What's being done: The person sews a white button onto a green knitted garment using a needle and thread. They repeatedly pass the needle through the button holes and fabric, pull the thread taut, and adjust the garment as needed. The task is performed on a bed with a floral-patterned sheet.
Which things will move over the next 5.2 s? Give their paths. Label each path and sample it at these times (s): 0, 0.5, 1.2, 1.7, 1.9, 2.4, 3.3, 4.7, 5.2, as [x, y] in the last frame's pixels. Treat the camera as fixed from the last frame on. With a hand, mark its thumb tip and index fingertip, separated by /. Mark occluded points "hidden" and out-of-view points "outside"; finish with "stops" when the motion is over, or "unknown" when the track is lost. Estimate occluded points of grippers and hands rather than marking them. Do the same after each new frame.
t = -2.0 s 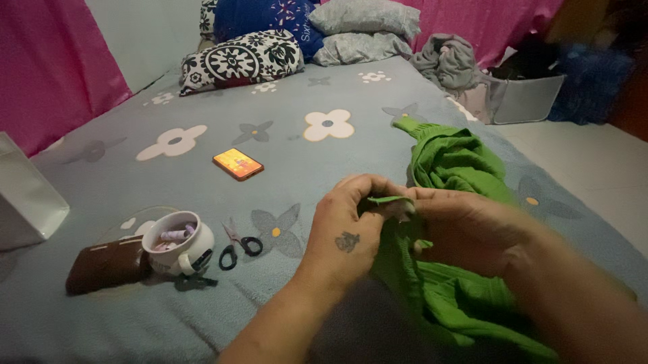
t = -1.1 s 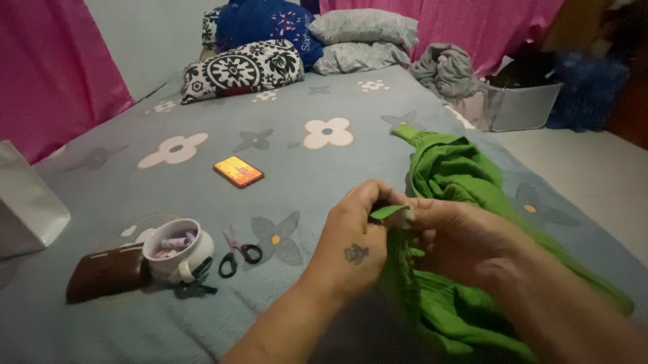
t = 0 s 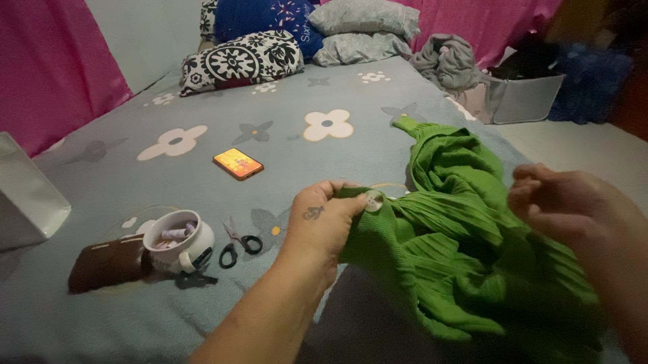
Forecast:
green knitted garment: [461, 238] [462, 236] [458, 235] [455, 266] [455, 268] [455, 268] [454, 266] stops
white button: [373, 200] [381, 200] [380, 210] [390, 213] [393, 211] [394, 214] [393, 209] [386, 209] [387, 206]
left hand: [370, 198]/[368, 192] [374, 197]/[372, 181] [377, 203]/[377, 195] [387, 204]/[381, 196] [390, 204]/[392, 208] [389, 207]/[396, 213] [388, 207]/[394, 207] [380, 207]/[383, 207] [377, 203]/[380, 206]
right hand: [536, 165]/[529, 171] [545, 169]/[556, 172] [499, 164]/[495, 177] [397, 216]/[400, 219] [403, 217]/[404, 216] [403, 217]/[410, 218] [407, 208]/[411, 213] [419, 200]/[405, 203] [419, 201]/[403, 207]

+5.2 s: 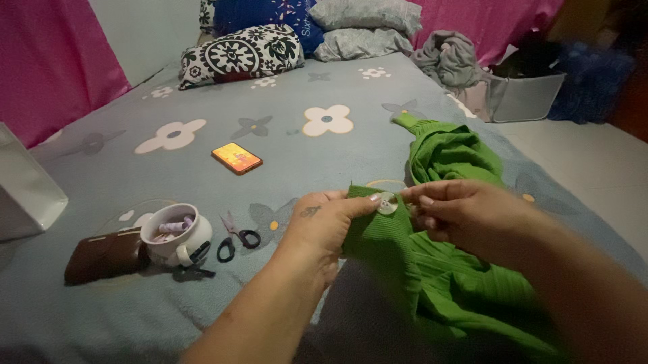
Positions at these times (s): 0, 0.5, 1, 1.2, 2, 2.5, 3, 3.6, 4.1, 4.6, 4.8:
green knitted garment: [451, 261] [450, 263] [449, 258] [449, 256] [452, 256] [451, 257] [446, 254] [500, 234] [497, 233] [510, 229] [443, 252]
white button: [387, 203] [389, 205] [392, 206] [393, 207] [397, 205] [396, 203] [388, 204] [390, 210] [389, 206] [374, 206] [372, 202]
sewing needle with thread: hidden hidden hidden hidden hidden hidden [388, 192] hidden hidden [388, 178] [420, 151]
left hand: [376, 199]/[380, 203] [376, 197]/[379, 202] [377, 200]/[381, 203] [380, 200]/[383, 204] [389, 199]/[392, 203] [386, 198]/[390, 197] [376, 199]/[376, 201] [382, 205]/[371, 195] [384, 200]/[363, 189] [372, 207]/[355, 193] [366, 205]/[361, 195]
right hand: [419, 198]/[402, 204] [407, 208]/[407, 217] [405, 214]/[399, 216] [409, 219]/[402, 216] [407, 208]/[402, 213] [406, 207]/[398, 200] [396, 197]/[387, 190] [392, 198]/[396, 197] [385, 194]/[391, 191] [403, 161]/[398, 167] [428, 139]/[419, 153]

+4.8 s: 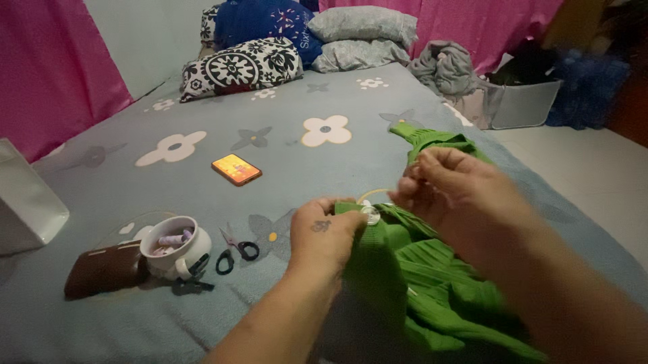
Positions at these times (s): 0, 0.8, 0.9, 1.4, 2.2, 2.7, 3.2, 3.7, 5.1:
green knitted garment: [440, 263] [461, 246] [461, 246] [459, 247] [448, 282] [448, 284] [442, 291] [444, 290] [493, 244]
white button: [370, 213] [351, 217] [353, 218] [354, 214] [374, 216] [375, 219] [370, 218] stops
sewing needle with thread: [415, 164] [502, 146] [504, 147] [459, 174] [385, 216] [382, 220] hidden hidden hidden
left hand: [364, 217]/[359, 207] [352, 210]/[355, 212] [356, 214]/[360, 209] [353, 209]/[357, 205] [368, 213]/[367, 200] [372, 213]/[366, 189] [361, 215]/[365, 189] [355, 216]/[362, 191] [349, 217]/[352, 195]
right hand: [423, 152]/[414, 165] [509, 144]/[505, 151] [512, 145]/[505, 153] [496, 166]/[499, 169] [384, 223]/[399, 223] [385, 226]/[398, 225] [379, 225]/[386, 219] [381, 214]/[382, 221] [367, 228]/[377, 225]

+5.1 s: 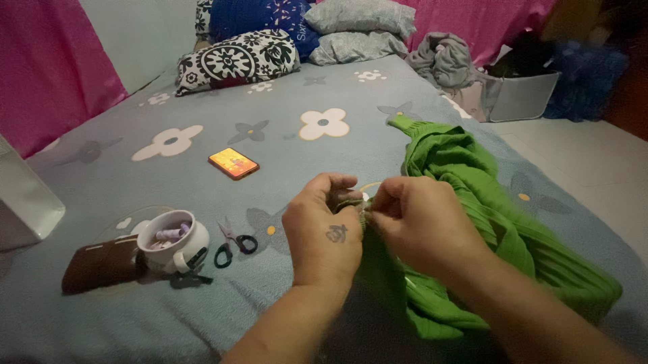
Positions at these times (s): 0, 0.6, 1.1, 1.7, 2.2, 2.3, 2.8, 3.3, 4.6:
green knitted garment: [491, 233] [490, 224] [493, 230] [491, 234] [445, 269] [444, 270] [446, 263] [447, 266] [451, 272]
white button: [364, 209] [361, 210] [358, 211] [366, 207] [374, 207] [374, 208] [380, 205] [388, 209] hidden
left hand: [348, 207]/[351, 185] [345, 212]/[351, 186] [344, 203]/[342, 183] [352, 203]/[351, 182] [365, 205]/[355, 172] [367, 203]/[356, 173] [381, 208]/[374, 201] [380, 213]/[372, 203] [367, 231]/[391, 217]
right hand: [366, 218]/[376, 215] [366, 215]/[367, 222] [362, 214]/[369, 216] [377, 212]/[376, 212] [386, 202]/[368, 203] [387, 209]/[376, 211] [395, 211]/[397, 202] [403, 214]/[411, 206] [396, 222]/[400, 233]

